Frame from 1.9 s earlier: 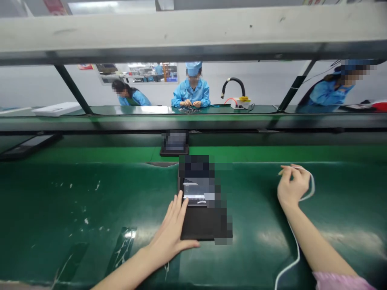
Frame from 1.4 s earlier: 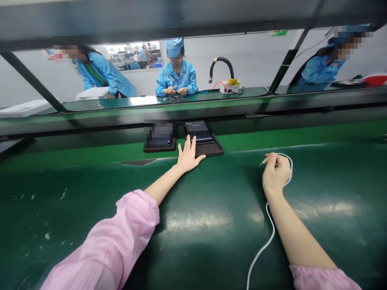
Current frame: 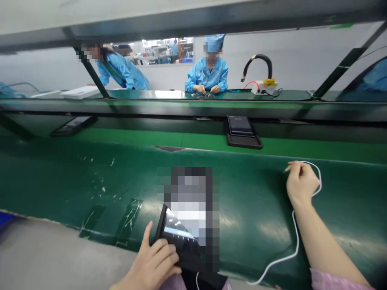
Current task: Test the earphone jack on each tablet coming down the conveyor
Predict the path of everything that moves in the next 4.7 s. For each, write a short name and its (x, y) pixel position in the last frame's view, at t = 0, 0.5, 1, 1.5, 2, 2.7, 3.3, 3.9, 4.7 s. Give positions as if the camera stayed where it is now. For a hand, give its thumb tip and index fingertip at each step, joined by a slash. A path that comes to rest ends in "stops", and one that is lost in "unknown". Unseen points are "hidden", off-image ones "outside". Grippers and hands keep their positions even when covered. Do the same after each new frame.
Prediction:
tablet in black tray: (189, 219) (198, 225) (201, 220) (200, 218) stops
white earphone cable: (294, 217) (234, 179) (216, 174) (238, 216) (250, 211) (198, 162) (194, 161) (227, 200) (227, 200)
left hand: (178, 255)/(176, 259) (178, 261)/(168, 217) (182, 261)/(165, 208) (186, 259)/(164, 205) (187, 240)/(168, 200) stops
right hand: (294, 160)/(289, 166) (207, 180)/(209, 187) (205, 174)/(207, 186) (202, 162)/(207, 174) (217, 165)/(214, 164) (197, 157)/(196, 159) (192, 157)/(191, 160) (189, 157)/(193, 160) (187, 159)/(192, 162)

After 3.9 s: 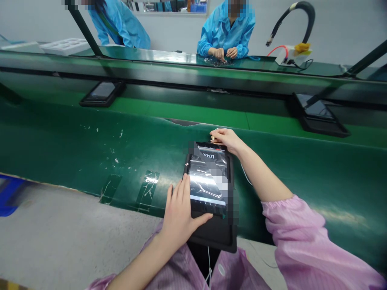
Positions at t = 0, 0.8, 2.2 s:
white earphone cable: (247, 177) (248, 177) (269, 201)
left hand: (208, 209)/(188, 175) (207, 209)/(188, 175) (198, 217)/(203, 198)
right hand: (207, 133)/(212, 136) (204, 135)/(211, 139) outside

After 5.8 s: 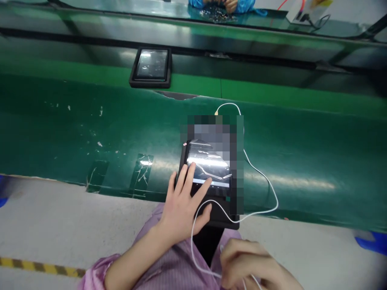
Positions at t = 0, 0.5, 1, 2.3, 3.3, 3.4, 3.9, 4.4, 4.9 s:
tablet in black tray: (209, 171) (211, 168) (212, 171) (210, 172) (207, 173) (206, 175) (207, 182) (171, 137) (176, 48)
black tablet: (152, 64) (152, 64) (152, 64) (152, 64) (152, 64) (152, 64) (152, 64) (221, 63) (233, 62)
black tablet tray: (152, 68) (152, 68) (152, 68) (152, 68) (152, 68) (152, 68) (152, 68) (222, 61) (235, 63)
white earphone cable: (266, 179) (270, 181) (272, 182) (256, 178) (251, 180) (248, 181) (245, 173) (238, 178) (235, 176)
left hand: (205, 201)/(211, 179) (198, 200)/(209, 177) (199, 198)/(205, 173) (206, 190)/(191, 163) (204, 189)/(193, 163) (205, 187)/(194, 164) (190, 215)/(192, 216) (157, 169)/(158, 168) (165, 91)/(161, 90)

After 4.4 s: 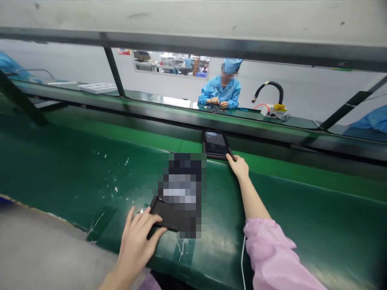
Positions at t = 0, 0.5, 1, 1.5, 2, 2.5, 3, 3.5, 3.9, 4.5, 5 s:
tablet in black tray: (180, 196) (190, 139) (198, 141) stops
black tablet: (216, 144) (226, 144) (230, 144) (230, 161) (202, 258) (197, 253) (192, 249) (192, 256) (204, 253) (216, 265) (222, 268)
black tablet tray: (216, 147) (225, 146) (227, 147) (226, 163) (201, 261) (204, 263) (209, 256) stops
white earphone cable: (243, 254) (240, 251) (235, 250) (245, 241) (263, 287) (249, 274) (248, 279) (251, 276) (293, 223) (304, 262) (273, 280)
left hand: (159, 224)/(160, 222) (178, 153)/(174, 152) (220, 155)/(215, 153) (213, 163)/(211, 162) outside/(160, 285) outside/(186, 239) outside/(184, 238) outside/(176, 224) (171, 215)/(180, 211) (180, 228)/(186, 246) (185, 232)/(188, 254)
right hand: (226, 156)/(229, 158) (237, 158)/(240, 160) (241, 157)/(241, 158) (246, 173)/(246, 178) outside/(354, 250) (227, 207)/(224, 212) (233, 199)/(228, 209) (231, 196)/(222, 194) (234, 188)/(221, 186) (267, 227)/(239, 222) (258, 257)/(246, 248)

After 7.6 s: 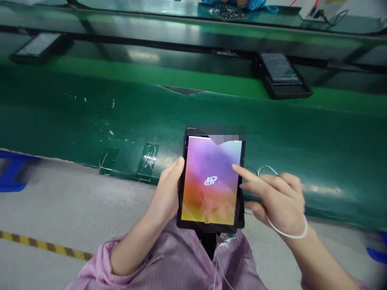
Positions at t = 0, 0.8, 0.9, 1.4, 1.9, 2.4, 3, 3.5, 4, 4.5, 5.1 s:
black tablet: (212, 180) (212, 173) (212, 173) (211, 173) (211, 173) (213, 161) (235, 179) (243, 164) (245, 167) (245, 167) (247, 171)
white earphone cable: (290, 235) (273, 229) (272, 225) (290, 223) (266, 221) (275, 195) (338, 189) hidden hidden hidden hidden
left hand: (188, 156)/(199, 162) (196, 150)/(202, 157) (195, 150)/(203, 157) (192, 150)/(200, 154) (194, 150)/(197, 158) (184, 148)/(188, 162) (184, 177)/(192, 178) (187, 168)/(196, 166) (187, 173)/(191, 166) (185, 175)/(192, 166) (186, 178)/(193, 166)
right hand: (245, 207)/(237, 190) (228, 251)/(222, 235) (224, 242)/(219, 226) (245, 223)/(238, 211) (217, 237)/(213, 216) (321, 167)/(306, 164) unknown

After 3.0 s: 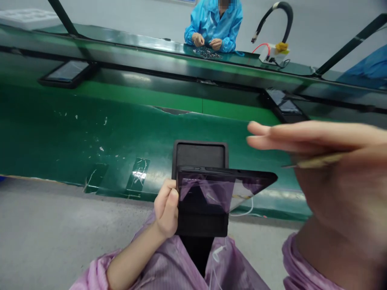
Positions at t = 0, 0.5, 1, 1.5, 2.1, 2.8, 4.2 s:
black tablet: (216, 188) (221, 174) (224, 177) (224, 177) (225, 180) (223, 181) (202, 171)
left hand: (173, 188)/(181, 189) (175, 179)/(183, 178) (176, 185)/(180, 178) (174, 187)/(180, 178) (175, 189)/(181, 178) (177, 191)/(185, 183) (195, 162)/(180, 139)

